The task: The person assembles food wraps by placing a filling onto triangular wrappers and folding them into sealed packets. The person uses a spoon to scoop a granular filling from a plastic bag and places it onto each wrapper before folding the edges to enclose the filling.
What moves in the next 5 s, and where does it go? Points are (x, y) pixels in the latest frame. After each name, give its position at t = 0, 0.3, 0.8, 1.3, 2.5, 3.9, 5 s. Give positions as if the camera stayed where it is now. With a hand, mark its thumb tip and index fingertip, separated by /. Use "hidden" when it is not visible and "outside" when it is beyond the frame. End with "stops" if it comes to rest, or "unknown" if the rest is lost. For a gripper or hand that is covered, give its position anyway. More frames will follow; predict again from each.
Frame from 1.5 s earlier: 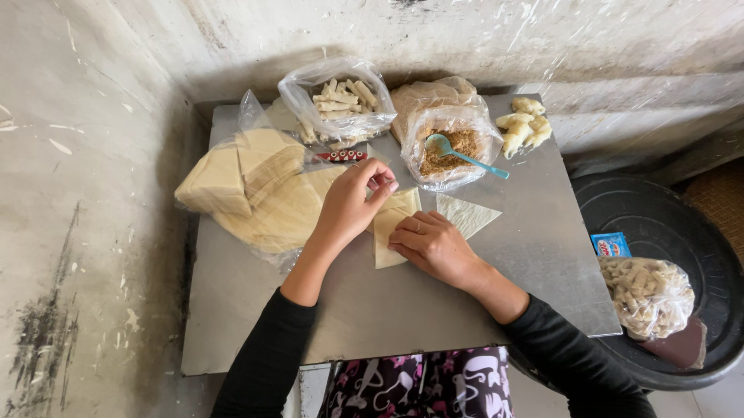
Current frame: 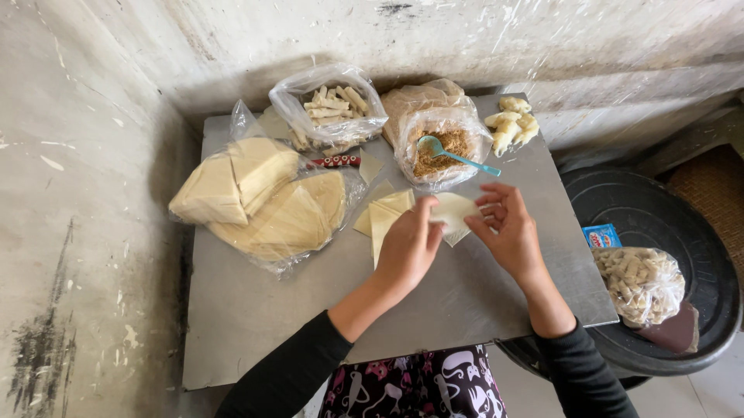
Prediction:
thin triangular pastry wrapper: (453, 211) (456, 229) (460, 243) (458, 243) (465, 256) stops
left hand: (443, 225)/(432, 207) (448, 241)/(435, 224) (451, 254)/(444, 240) (447, 236)/(446, 211) (452, 269)/(438, 258) (446, 262)/(440, 247) (447, 262)/(441, 254)
right hand: (467, 217)/(485, 185) (476, 239)/(489, 211) (478, 250)/(485, 226) (480, 246)/(481, 228) (535, 142)/(520, 118) (492, 204)/(479, 194) (495, 235)/(454, 217)

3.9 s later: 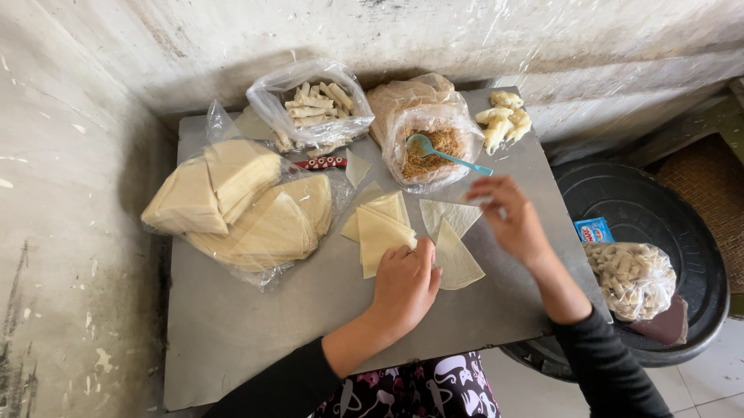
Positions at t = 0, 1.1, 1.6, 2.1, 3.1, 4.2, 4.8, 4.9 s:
left hand: (438, 270)/(431, 255) (439, 270)/(431, 262) (438, 269)/(431, 261) (437, 272)/(435, 251) (436, 273)/(433, 240) (434, 273)/(432, 238) (439, 278)/(438, 244) (439, 277)/(438, 244)
right hand: (483, 207)/(469, 197) (487, 238)/(444, 222) (497, 232)/(454, 221) (491, 234)/(444, 226) (496, 254)/(443, 248) (501, 233)/(453, 220) (473, 172)/(480, 151) (476, 170)/(479, 155)

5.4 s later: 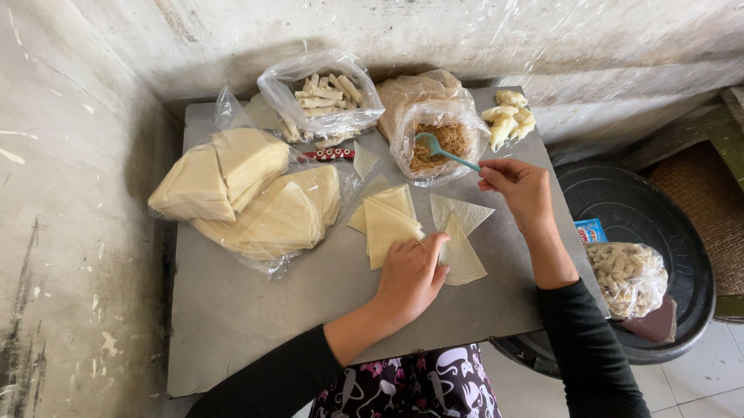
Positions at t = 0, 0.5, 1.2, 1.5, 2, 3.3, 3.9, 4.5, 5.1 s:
small teal plastic spoon: (453, 157) (461, 165) (492, 264) (491, 274) (501, 183) (453, 143) stops
thin triangular pastry wrapper: (462, 255) (462, 255) (462, 255) (462, 255) (462, 255) (454, 243) (457, 244) (454, 237) (456, 229)
left hand: (445, 268)/(445, 238) (447, 269)/(447, 241) (457, 278)/(445, 247) (456, 279)/(444, 247) (452, 279)/(449, 247) (446, 255)/(442, 254) (445, 260)/(442, 258) (444, 250)/(440, 247) (454, 268)/(449, 256)
right hand: (486, 171)/(483, 163) (506, 178)/(499, 173) (535, 286)/(530, 274) (535, 293)/(535, 285) (534, 206)/(536, 201) (460, 257)/(473, 242) (473, 261)/(476, 255) (465, 257)/(464, 247) (487, 258)/(461, 227)

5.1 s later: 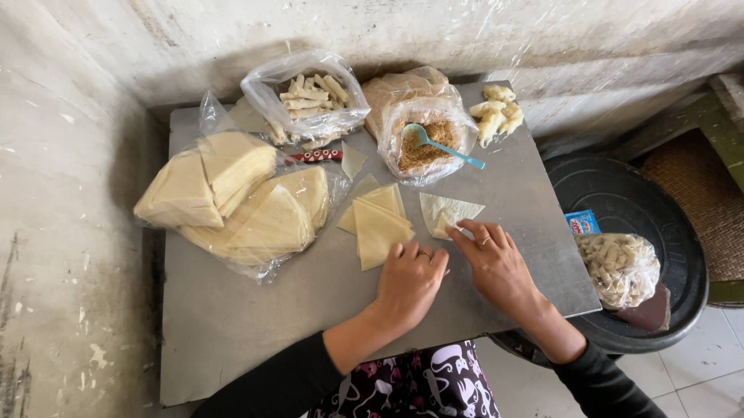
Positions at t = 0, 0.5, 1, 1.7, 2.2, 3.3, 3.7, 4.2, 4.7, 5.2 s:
thin triangular pastry wrapper: (446, 230) (446, 235) (444, 234) (450, 205) (378, 102) hidden hidden hidden hidden hidden
thin triangular pastry wrapper: hidden hidden hidden hidden hidden (369, 222) (404, 214) (407, 203) (407, 211) (461, 181)
left hand: (445, 269)/(440, 257) (444, 261)/(442, 235) (442, 271)/(440, 242) (444, 273)/(438, 247) (435, 275)/(448, 250) (465, 327)/(465, 325) (464, 285)/(456, 280) (399, 209)/(388, 182) (390, 205)/(406, 191) (370, 202)/(388, 183)
right hand: (478, 257)/(451, 227) (480, 259)/(448, 224) (483, 257)/(453, 228) (468, 210)/(463, 193) (363, 98)/(365, 82) (376, 253)/(372, 246) (425, 194)/(411, 190) (429, 194)/(414, 189) (429, 200)/(419, 196) (480, 165)/(469, 154)

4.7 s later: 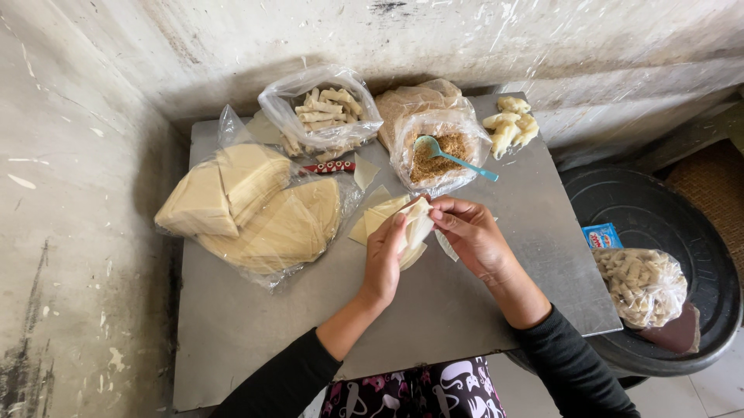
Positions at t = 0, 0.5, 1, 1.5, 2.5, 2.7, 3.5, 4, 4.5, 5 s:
thin triangular pastry wrapper: (418, 223) (474, 194) (463, 245) (458, 266) (459, 269) (460, 269) (468, 266) stops
thin triangular pastry wrapper: (410, 231) (403, 221) (391, 229) stops
left hand: (401, 218)/(419, 204) (382, 214)/(400, 195) (390, 204)/(392, 198) (387, 203)/(385, 199) (448, 263)/(442, 239) (437, 275)/(432, 254) (443, 285)/(439, 260) (444, 284)/(442, 262) (444, 283)/(441, 263) (444, 283)/(450, 258)
right hand: (441, 212)/(431, 209) (494, 178)/(483, 167) (479, 282)/(456, 253) (460, 254)/(466, 228) (455, 271)/(449, 246) (454, 274)/(452, 247) (495, 208)/(511, 183) (530, 172)/(506, 142) (528, 168)/(504, 153) (491, 242)/(468, 231)

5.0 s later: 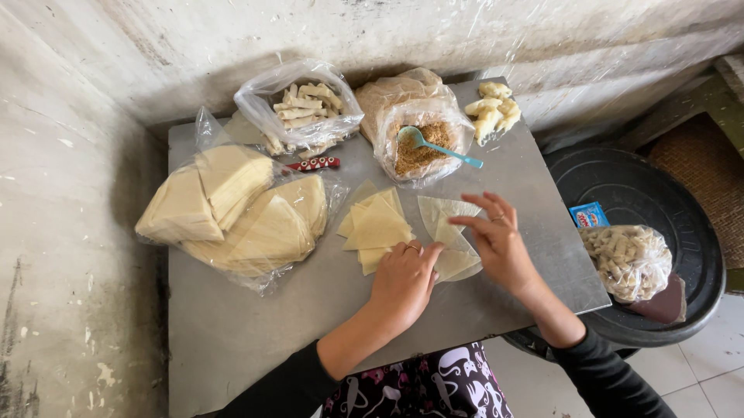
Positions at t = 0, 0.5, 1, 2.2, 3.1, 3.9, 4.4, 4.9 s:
small teal plastic spoon: (438, 147) (438, 147) (438, 147) (438, 147) (442, 155) (485, 258) (482, 269) (473, 169)
left hand: (433, 275)/(439, 249) (435, 276)/(441, 248) (435, 275)/(441, 246) (433, 276)/(441, 246) (433, 277)/(440, 245) (435, 272)/(428, 268) (451, 282)/(434, 258) (451, 284)/(437, 263)
right hand: (479, 230)/(455, 220) (490, 227)/(458, 217) (492, 222)/(441, 228) (505, 191)/(463, 170) (476, 169)/(486, 147) (534, 271)/(536, 248) (533, 287)/(549, 265) (514, 188)/(531, 168)

